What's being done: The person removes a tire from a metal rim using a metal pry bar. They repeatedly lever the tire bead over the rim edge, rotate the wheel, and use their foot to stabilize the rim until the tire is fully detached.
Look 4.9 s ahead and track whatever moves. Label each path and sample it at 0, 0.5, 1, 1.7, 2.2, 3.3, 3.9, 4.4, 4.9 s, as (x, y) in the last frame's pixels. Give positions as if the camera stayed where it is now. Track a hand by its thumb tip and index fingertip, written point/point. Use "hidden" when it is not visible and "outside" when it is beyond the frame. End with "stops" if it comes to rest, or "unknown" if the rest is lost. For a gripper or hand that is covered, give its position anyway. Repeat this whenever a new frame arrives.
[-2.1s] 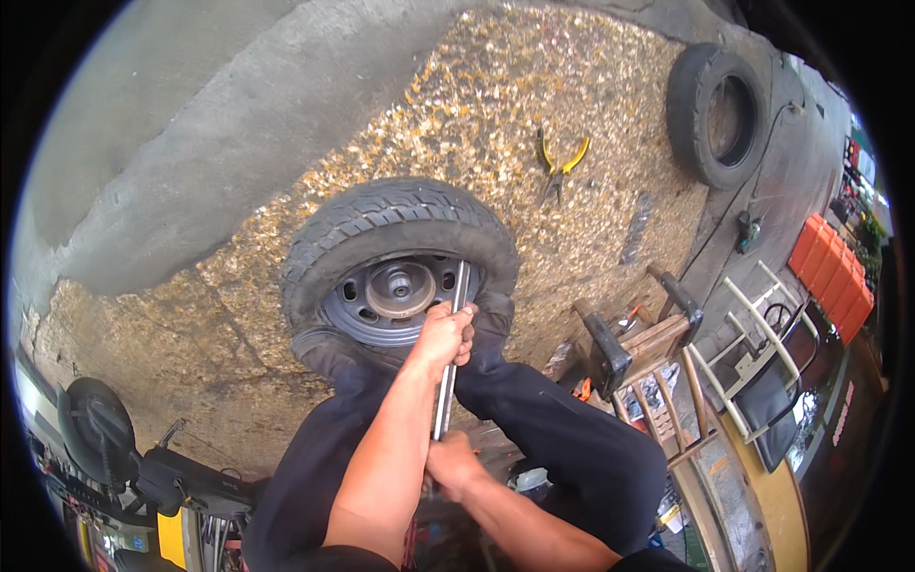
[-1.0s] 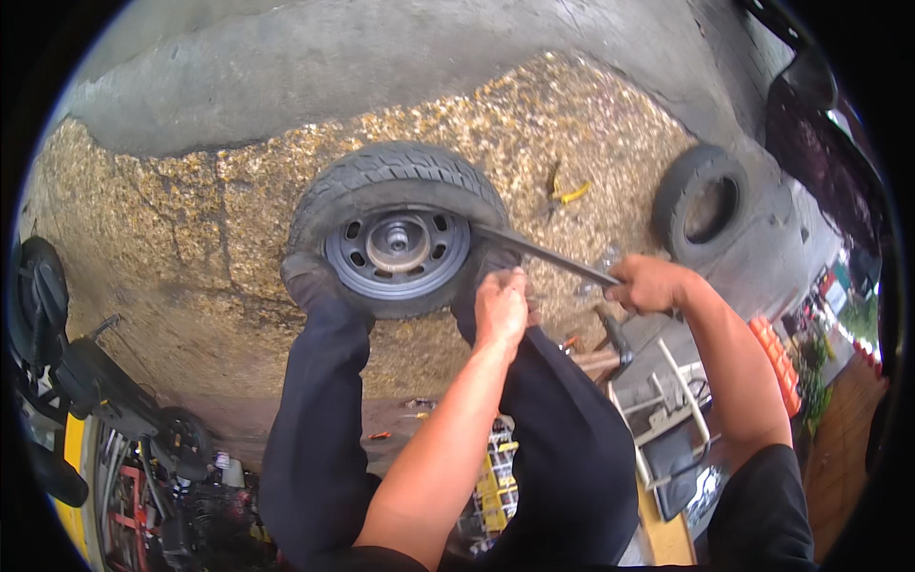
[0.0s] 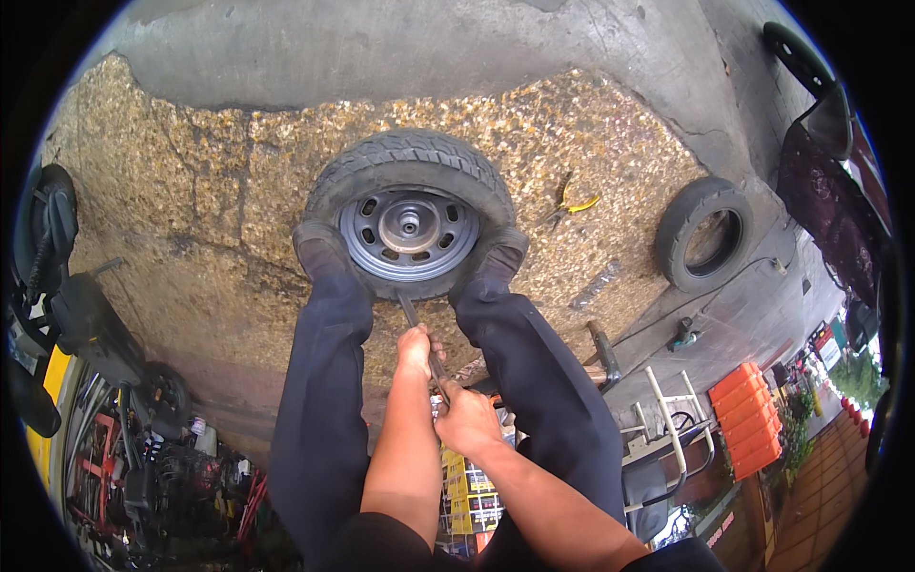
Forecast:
metal pry bar: (433, 365) (436, 354) (444, 309) (427, 275) (426, 297) (552, 233) (529, 236) (492, 317) (446, 285)
left hand: (424, 326)/(428, 330) (421, 309)/(428, 313) (455, 270)/(454, 263) (453, 234)/(455, 237) (450, 269)/(452, 267) (529, 219)/(541, 235) (495, 193)/(498, 200) (479, 232)/(480, 236) (449, 233)/(456, 229)
right hand: (448, 409)/(446, 384) (440, 389)/(445, 372) (420, 383)/(432, 381) (368, 335)/(371, 340) (378, 372)/(378, 392) (583, 246)/(591, 266) (528, 254)/(546, 271) (499, 404)/(509, 414) (425, 369)/(428, 379)

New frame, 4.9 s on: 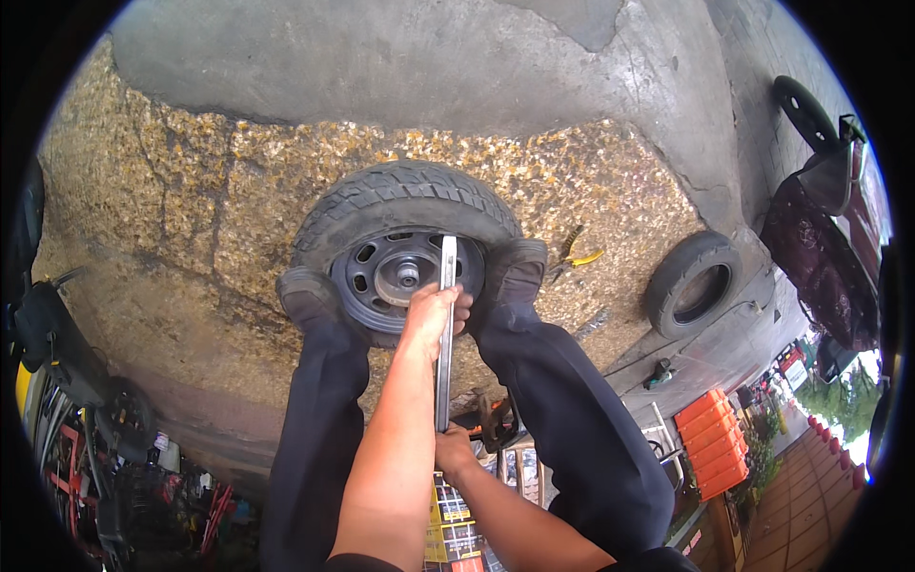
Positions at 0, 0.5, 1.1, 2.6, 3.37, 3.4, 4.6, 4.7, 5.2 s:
metal pry bar: (445, 340) (432, 332) (431, 305) (435, 329) (405, 330) (402, 330) (388, 352) (387, 354) (368, 365)
left hand: (452, 286)/(458, 280) (447, 256)/(452, 255) (442, 252)/(448, 248) (440, 241)/(445, 242) (376, 260)/(380, 254) (374, 260)/(378, 254) (373, 281)/(387, 305) (371, 278)/(384, 304) (359, 265)/(370, 287)
right hand: (417, 425)/(420, 434) (397, 393)/(400, 407) (373, 394)/(375, 412) (409, 409)/(416, 428) (426, 398)/(439, 408) (427, 397)/(440, 406) (386, 420)/(406, 442) (376, 427)/(391, 452) (368, 375)/(360, 416)

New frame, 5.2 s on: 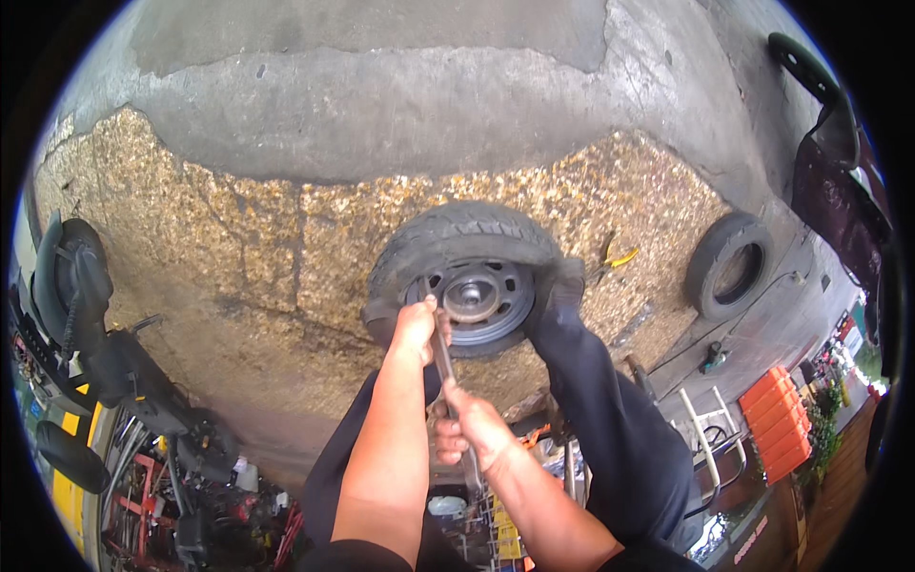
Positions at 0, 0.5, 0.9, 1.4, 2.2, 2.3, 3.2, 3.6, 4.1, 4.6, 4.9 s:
metal pry bar: (445, 372) (471, 364) (474, 342) (396, 335) (341, 222) (352, 209) (462, 337) (467, 321) (463, 336) (468, 361) (479, 329)
left hand: (429, 293)/(439, 309) (453, 305)/(448, 323) (445, 293)/(457, 308) (394, 277)/(399, 294) (299, 254)/(303, 248) (312, 257)/(310, 244) (459, 283)/(462, 281) (462, 269)/(465, 266) (463, 283)/(468, 287) (466, 290)/(474, 311) (472, 268)/(471, 277)
right hand: (446, 379)/(442, 411) (486, 378)/(481, 415) (495, 367)/(499, 401) (387, 340)/(398, 356) (306, 191)/(287, 191) (329, 176)/(305, 174) (448, 399)/(459, 419) (460, 376)/(469, 387) (447, 393)/(456, 408) (448, 400)/(464, 417) (466, 326)/(488, 340)

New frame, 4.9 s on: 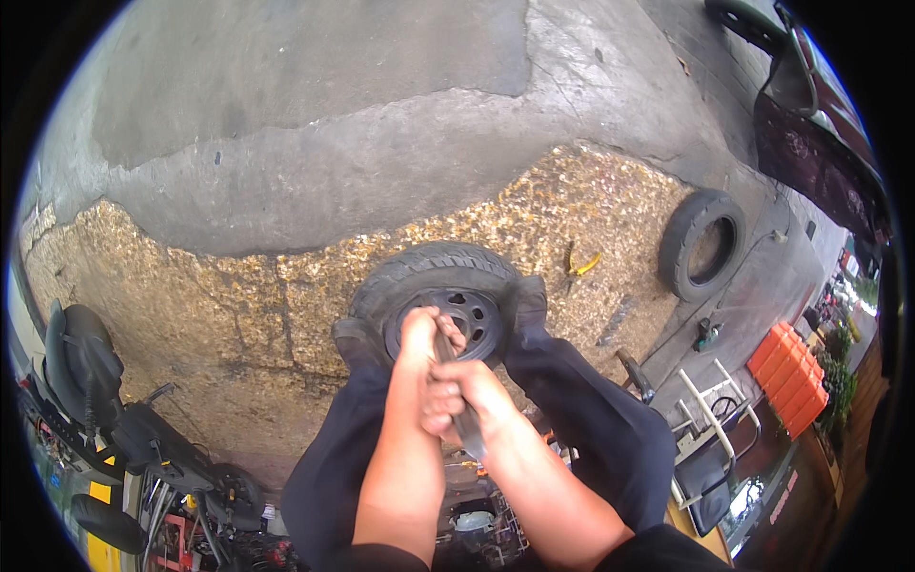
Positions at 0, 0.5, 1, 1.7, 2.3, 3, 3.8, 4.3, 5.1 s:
metal pry bar: (449, 365) (394, 350) (396, 354) (387, 300) (389, 229) (391, 199) (162, 502) outside outside
left hand: (439, 307)/(438, 316) (380, 295)/(389, 307) (258, 365)/(274, 368) (402, 318)/(397, 298) (409, 214)/(401, 233) (376, 132)/(375, 148) (179, 430)/(189, 465) (115, 467)/(136, 497) outside
right hand: (430, 369)/(450, 378) (383, 338)/(389, 342) (373, 323)/(384, 328) (389, 268)/(376, 314) (606, 357)/(600, 376) (641, 427)/(637, 444) (644, 479)/(636, 489) (683, 462)/(677, 477) (586, 527)/(583, 484)

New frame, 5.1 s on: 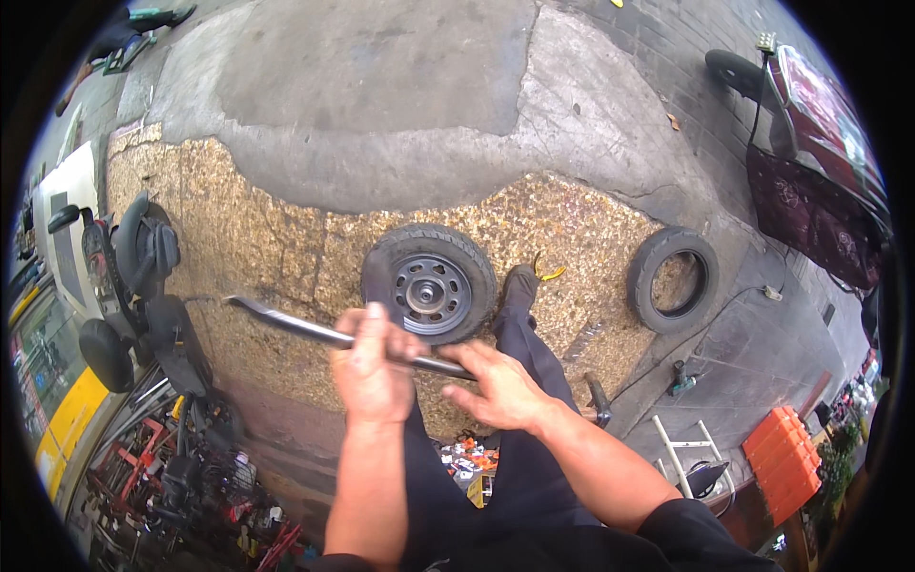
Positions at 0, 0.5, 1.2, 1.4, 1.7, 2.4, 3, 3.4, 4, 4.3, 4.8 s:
metal pry bar: (365, 345) (711, 232) (548, 282) (534, 284) (527, 274) (547, 276) (563, 277) stops
wheel with black tire and gray metal rim: (427, 287) (427, 287) (427, 287) (427, 287) (427, 288) (427, 287) (422, 300) (401, 313) (383, 323) (393, 303) (379, 365)
left hand: (368, 305)/(372, 322) (432, 387)/(432, 386) (427, 330)/(434, 330) (439, 289)/(443, 290) (434, 274)/(434, 278) (415, 272)/(417, 273) (436, 296)/(432, 298) (417, 316)/(426, 311) (387, 340)/(404, 308) (384, 330)/(405, 299) (366, 389)/(341, 396)
right hand: (452, 390)/(457, 351) (692, 222)/(682, 233) (523, 310)/(524, 310) (520, 311)/(521, 313) (530, 310)/(530, 308) (463, 257)/(474, 234) (445, 290)/(445, 247) (432, 312)/(422, 267) (417, 350)/(403, 291) (424, 332)/(412, 278) (397, 422)/(395, 382)

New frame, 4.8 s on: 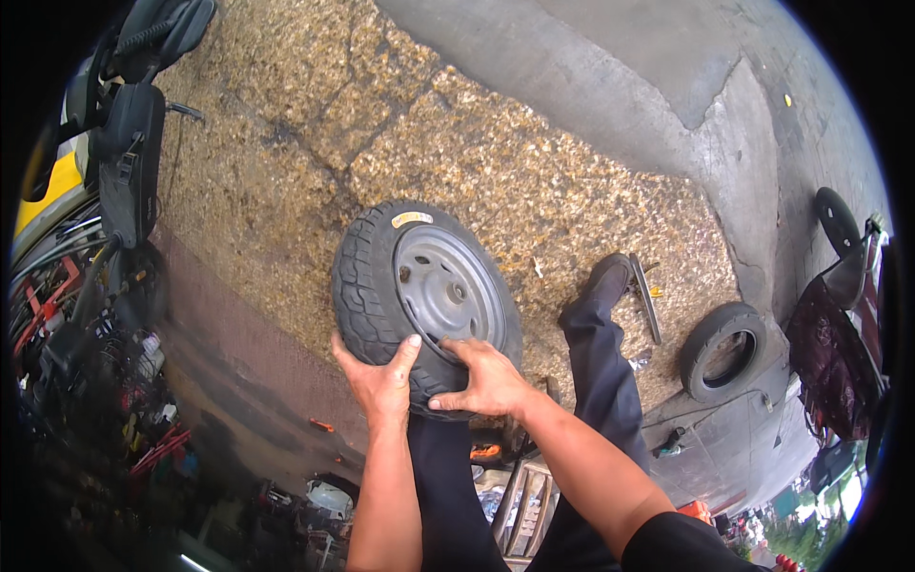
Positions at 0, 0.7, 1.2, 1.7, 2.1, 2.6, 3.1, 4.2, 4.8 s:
wheel with black tire and gray metal rim: (432, 303) (507, 208) (533, 190) stops
left hand: (409, 337)/(345, 327) (466, 282)/(405, 233) (392, 368)/(391, 353) (351, 370)/(354, 357) (301, 405)/(304, 389) (292, 360)/(299, 345) (245, 388)/(253, 373) (282, 385)/(291, 365) (265, 394)/(273, 381)
right hand: (435, 407)/(446, 339) (472, 337)/(508, 278) (476, 402)/(501, 377) (399, 403)/(418, 370) (359, 464)/(376, 435) (302, 432)/(324, 410) (257, 456)/(273, 433) (309, 436)/(327, 412) (288, 450)/(304, 423)

